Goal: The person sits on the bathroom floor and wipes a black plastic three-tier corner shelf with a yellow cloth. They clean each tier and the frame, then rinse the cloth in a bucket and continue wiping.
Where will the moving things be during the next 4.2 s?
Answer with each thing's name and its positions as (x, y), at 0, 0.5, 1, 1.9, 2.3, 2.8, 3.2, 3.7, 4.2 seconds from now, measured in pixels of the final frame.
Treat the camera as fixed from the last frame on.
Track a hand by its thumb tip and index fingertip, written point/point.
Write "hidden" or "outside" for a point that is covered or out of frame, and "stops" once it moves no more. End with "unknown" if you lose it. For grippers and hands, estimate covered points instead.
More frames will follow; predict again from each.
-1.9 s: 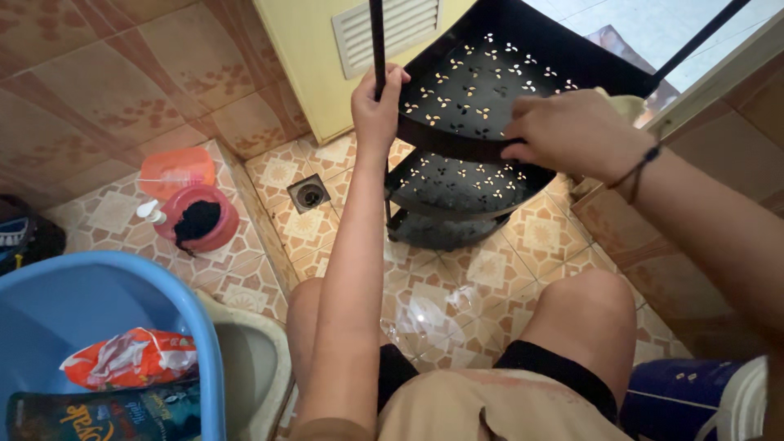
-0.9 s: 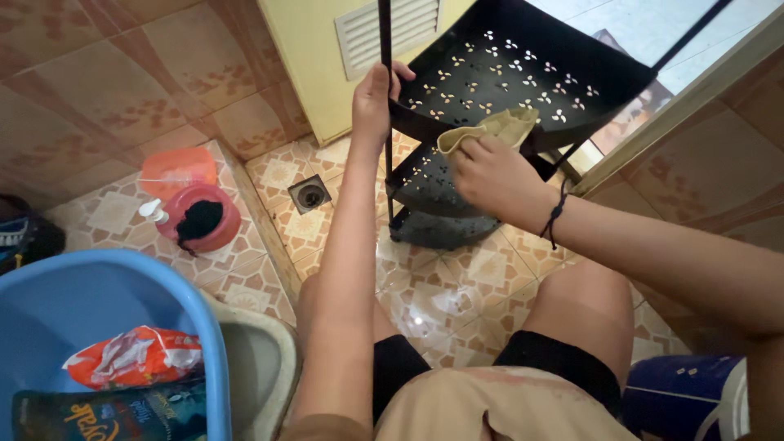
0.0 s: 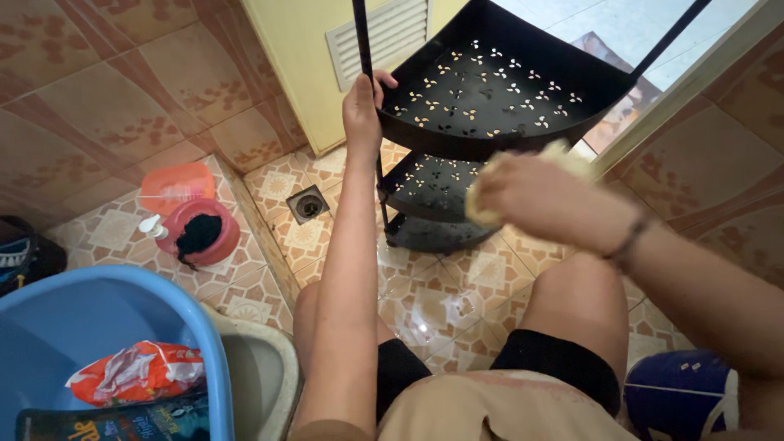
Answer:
yellow cloth: (539, 172) (596, 140) (525, 81) (535, 49) (491, 60) (409, 108) (486, 50) (401, 83) (394, 112)
left hand: (357, 76)/(377, 101) (353, 78)/(374, 101) (338, 81)/(358, 108) (354, 90)/(367, 111) (374, 87)/(385, 93) (376, 87)/(387, 93) (379, 87)/(387, 91) (372, 84)/(378, 82) (372, 82)/(380, 78)
right hand: (504, 210)/(485, 205) (586, 110)/(585, 93) (558, 66)/(555, 62) (529, 68)/(500, 33) (451, 78)/(446, 71) (425, 113)/(400, 107) (490, 17)/(485, 14) (393, 92)/(400, 76) (392, 113)/(386, 112)

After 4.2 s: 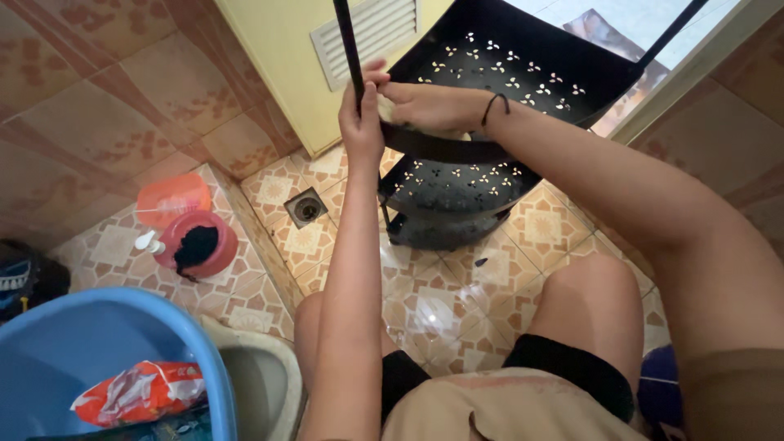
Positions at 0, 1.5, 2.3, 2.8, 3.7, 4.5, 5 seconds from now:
yellow cloth: (394, 113) (532, 27) (517, 146) (421, 102) (571, 20) (436, 184) (399, 179)
black plastic tiered corner shelf: (484, 110) (480, 111) (478, 115) (490, 130) (477, 97) (453, 116) (461, 116)
left hand: (370, 83)/(378, 79) (361, 70)/(376, 78) (354, 68)/(369, 76) (360, 71)/(375, 74) (366, 77)/(378, 80) (321, 124)/(318, 99) (353, 183)/(368, 191)
right hand: (392, 114)/(386, 113) (553, 68)/(555, 68) (504, 143)/(530, 147) (413, 78)/(421, 96) (591, 28)/outside (431, 177)/(430, 158) (404, 185)/(398, 179)

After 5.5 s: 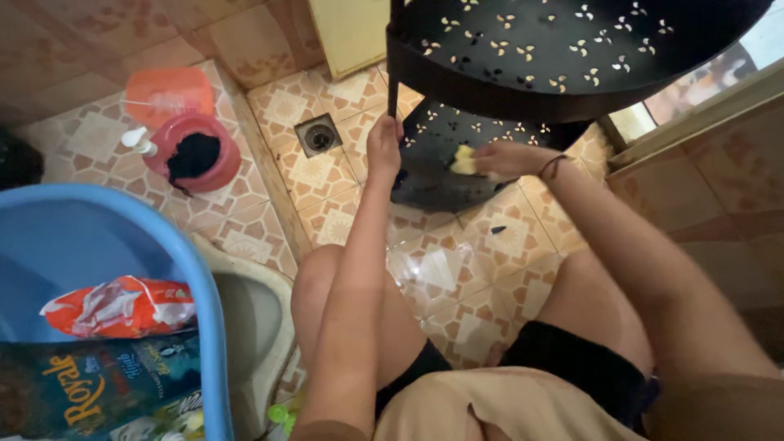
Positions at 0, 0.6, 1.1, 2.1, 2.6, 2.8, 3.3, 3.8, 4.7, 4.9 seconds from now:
yellow cloth: (467, 160) (464, 139) (473, 169) (517, 144) (424, 137) (415, 131) (467, 133) (410, 144) (540, 143) (542, 150)
black plastic tiered corner shelf: (521, 74) (528, 91) (535, 99) (526, 100) (532, 100) (530, 103) (529, 107) (507, 74) (542, 102) (548, 111)
left hand: (388, 118)/(400, 133) (390, 122)/(402, 136) (388, 122)/(402, 134) (392, 124)/(404, 138) (389, 124)/(403, 137) (390, 122)/(405, 135) (395, 129)/(407, 144) (389, 121)/(403, 135) (395, 111)/(409, 127) (402, 110)/(412, 127)
right hand: (479, 169)/(485, 173) (456, 153)/(453, 154) (467, 197)/(471, 175) (506, 105)/(501, 95) (420, 138)/(416, 127) (408, 138)/(408, 122) (446, 109)/(448, 103) (405, 141)/(416, 152) (527, 120)/(533, 90) (538, 126)/(542, 96)

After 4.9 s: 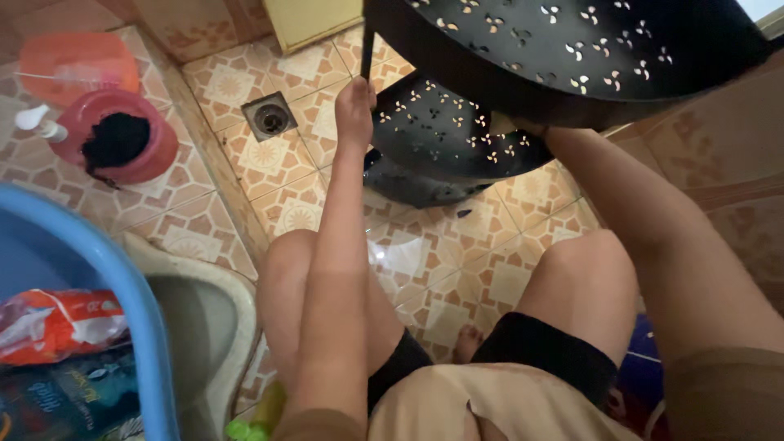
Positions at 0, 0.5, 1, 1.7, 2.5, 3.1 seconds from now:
yellow cloth: (502, 123) (498, 120) (494, 116) (488, 151) (484, 211) (411, 176)
black plastic tiered corner shelf: (508, 80) (505, 66) (509, 66) (509, 66) (478, 74) (463, 82)
left hand: (359, 80)/(370, 99) (387, 101)/(363, 89) (464, 172)/(431, 155) (465, 167)/(433, 150) (468, 160)/(439, 146) (336, 105)/(311, 91)
right hand: (498, 97)/(501, 66) (471, 78)/(471, 57) (486, 106)/(483, 72) (496, 144)/(505, 145) (498, 194)/(485, 195) (413, 153)/(415, 144)

